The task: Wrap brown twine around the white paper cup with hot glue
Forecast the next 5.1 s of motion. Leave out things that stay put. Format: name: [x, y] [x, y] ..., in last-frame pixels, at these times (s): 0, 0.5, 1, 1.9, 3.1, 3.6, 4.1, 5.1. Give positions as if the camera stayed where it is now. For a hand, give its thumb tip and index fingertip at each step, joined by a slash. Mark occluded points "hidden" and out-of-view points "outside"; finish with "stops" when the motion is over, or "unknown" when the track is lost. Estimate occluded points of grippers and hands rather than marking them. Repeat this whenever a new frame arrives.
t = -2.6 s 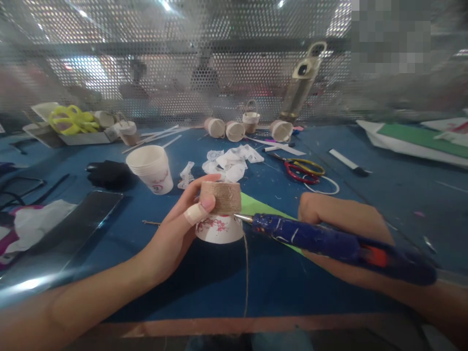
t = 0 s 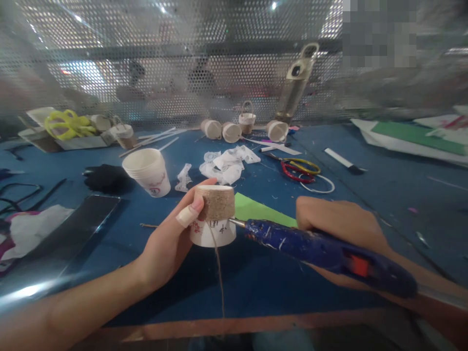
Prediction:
white paper cup wrapped in twine: [214, 215] [210, 210] [212, 217] [217, 212] [228, 223] [234, 227] [230, 229] [220, 214]
blue hot glue gun: [325, 253] [309, 231] [268, 213] [265, 200] [265, 200] [265, 200] [265, 200] [271, 209]
brown twine strand: [220, 273] [214, 273] [219, 278] [276, 257] [283, 263] [282, 264] [280, 272] [240, 268]
left hand: [204, 191]/[217, 183] [199, 185]/[213, 181] [201, 192]/[215, 183] [213, 191]/[212, 179] [217, 200]/[227, 186] [222, 204]/[233, 192] [236, 223]/[231, 189] [215, 193]/[229, 197]
right hand: [297, 235]/[317, 242] [292, 226]/[310, 232] [267, 236]/[261, 210] [257, 225]/[260, 232] [260, 220]/[264, 233] [260, 220]/[266, 233] [260, 229]/[261, 238] [285, 219]/[283, 206]

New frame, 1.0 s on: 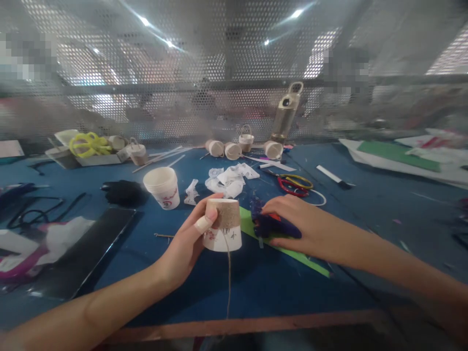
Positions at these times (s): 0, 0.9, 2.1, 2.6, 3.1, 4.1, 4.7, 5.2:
white paper cup wrapped in twine: [222, 225] [226, 221] [235, 230] [240, 233] [237, 235] [228, 223] [223, 220] [223, 222]
blue hot glue gun: [268, 223] [264, 211] [264, 211] [264, 211] [264, 211] [270, 220] [309, 231] [316, 240]
brown twine strand: [230, 275] [275, 257] [280, 262] [279, 263] [278, 268] [246, 267] [239, 264] [238, 265]
left hand: [215, 204]/[223, 197] [224, 204]/[220, 194] [226, 211]/[233, 199] [231, 214]/[238, 205] [242, 229]/[236, 202] [225, 205]/[235, 209] [216, 202]/[236, 206] [213, 203]/[233, 202]
right hand: [267, 243]/[262, 220] [259, 231]/[261, 237] [260, 227]/[264, 239] [261, 227]/[266, 239] [261, 234]/[262, 243] [283, 229]/[280, 217] [281, 235]/[296, 240] [287, 247]/[306, 248]

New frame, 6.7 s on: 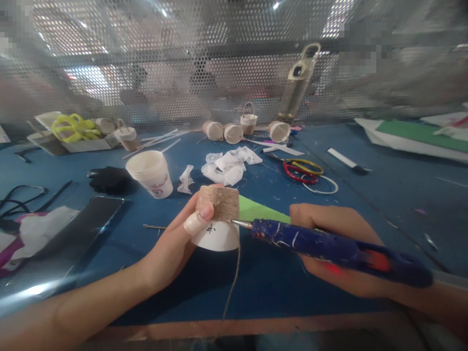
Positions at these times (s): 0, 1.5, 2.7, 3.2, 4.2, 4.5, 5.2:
white paper cup wrapped in twine: [217, 218] [217, 216] [215, 216] [213, 216] [213, 210] [213, 210] [217, 215]
blue hot glue gun: [336, 250] [333, 253] [329, 248] [324, 245] [257, 217] stops
brown twine strand: [237, 271] [232, 270] [220, 274] [216, 274] [222, 269] [242, 242] [271, 262]
left hand: [207, 198]/[223, 186] [208, 200]/[217, 182] [202, 191]/[219, 185] [201, 190]/[219, 186] [204, 194]/[210, 180] [203, 196]/[209, 179] [214, 202]/[215, 182]
right hand: [296, 244]/[318, 252] [296, 249]/[321, 253] [295, 247]/[318, 248] [296, 244]/[319, 244] [235, 291]/[217, 263] [233, 233]/[238, 278] [257, 227]/[258, 238]

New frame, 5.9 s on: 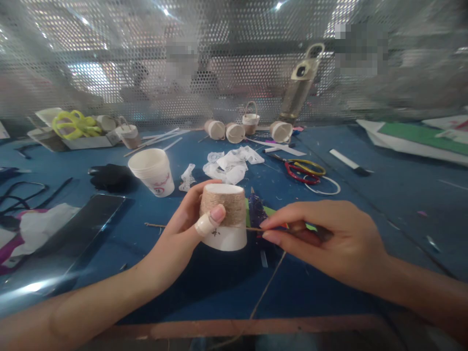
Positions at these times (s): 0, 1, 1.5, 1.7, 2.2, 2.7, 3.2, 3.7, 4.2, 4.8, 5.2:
white paper cup wrapped in twine: [224, 216] [229, 222] [232, 223] [234, 225] [236, 225] [238, 227] [231, 228] [231, 226] [228, 220] [216, 213] [217, 213]
blue hot glue gun: [260, 216] [260, 216] [260, 216] [260, 216] [260, 216] [260, 216] [260, 216] [260, 216] [260, 216] [260, 216] [277, 225]
brown twine strand: [279, 263] [278, 263] [278, 264] [278, 265] [277, 265] [278, 267] [275, 272] [277, 273] [269, 269] [233, 272] [233, 265]
left hand: [221, 201]/[224, 184] [221, 204]/[227, 187] [223, 206]/[229, 190] [224, 207]/[232, 191] [224, 211]/[235, 191] [225, 214]/[237, 193] [234, 223]/[236, 192] [227, 216]/[234, 192] [224, 207]/[229, 186] [207, 187]/[229, 183] [209, 187]/[226, 179]
right hand: [263, 231]/[261, 231] [262, 224]/[266, 234] [263, 225]/[268, 236] [263, 226]/[269, 237] [264, 227]/[269, 238] [268, 230]/[272, 240] [256, 231]/[264, 238] [262, 232]/[265, 243] [260, 222]/[264, 230] [290, 226]/[275, 212] [296, 236]/[286, 227]

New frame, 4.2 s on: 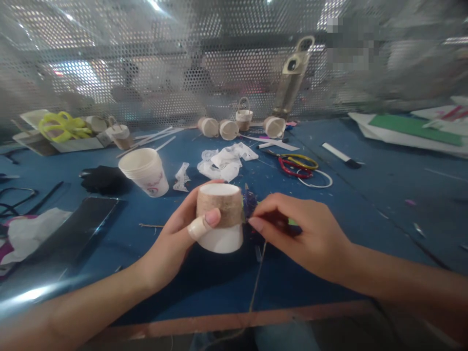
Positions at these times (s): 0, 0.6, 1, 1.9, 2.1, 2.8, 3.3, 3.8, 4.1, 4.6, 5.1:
white paper cup wrapped in twine: [220, 217] [207, 212] [208, 211] [206, 207] [206, 206] [209, 208] [209, 211] stops
blue hot glue gun: [252, 209] [252, 209] [267, 220] [305, 204] [302, 201] [300, 198] [303, 209] [314, 222] [310, 219] [315, 223] [313, 225]
brown twine strand: [260, 263] [225, 268] [225, 261] [219, 254] [216, 251] [227, 243] [227, 249] [231, 258] [225, 258] [227, 259] [229, 260]
left hand: [215, 205]/[221, 184] [196, 186]/[220, 181] [199, 186]/[217, 177] [195, 180]/[209, 178] [195, 179]/[210, 178] [198, 182]/[208, 179] [199, 183]/[206, 181] [202, 187]/[208, 180] [199, 183]/[204, 177] [204, 186]/[207, 179] [209, 189]/[208, 179]
right hand: [252, 218]/[256, 225] [282, 221]/[268, 207] [289, 230]/[279, 222] [276, 220]/[293, 225] [280, 207]/[294, 221] [277, 221]/[299, 219] [281, 223]/[299, 221] [286, 230]/[305, 228] [283, 222]/[302, 226] [291, 227]/[307, 228] [286, 229]/[304, 229]

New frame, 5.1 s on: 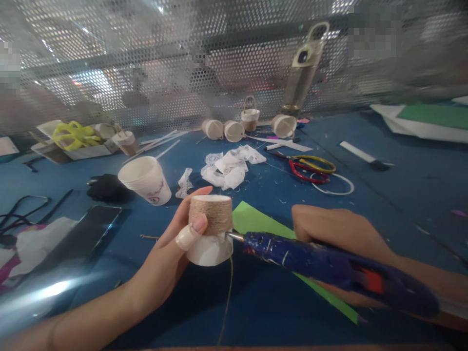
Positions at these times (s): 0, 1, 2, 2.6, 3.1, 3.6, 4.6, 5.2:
white paper cup wrapped in twine: [211, 230] [211, 230] [210, 227] [199, 219] [203, 222] [202, 220] [211, 227] [217, 234]
blue hot glue gun: [335, 267] [337, 267] [336, 264] [300, 234] [267, 236] [250, 221] stops
brown twine strand: [230, 291] [213, 289] [209, 287] [198, 282] [203, 285] [206, 283] [262, 275] [262, 275]
left hand: [206, 206]/[208, 190] [197, 204]/[211, 195] [196, 199]/[210, 193] [184, 192]/[200, 185] [187, 196]/[202, 188] [185, 197]/[194, 182] [200, 205]/[206, 188] [205, 209]/[214, 193]
right hand: [299, 252]/[321, 256] [300, 246]/[322, 256] [301, 243]/[323, 254] [287, 234]/[298, 234] [267, 279]/[260, 221] outside [249, 232]/[260, 250] [248, 233]/[259, 249]

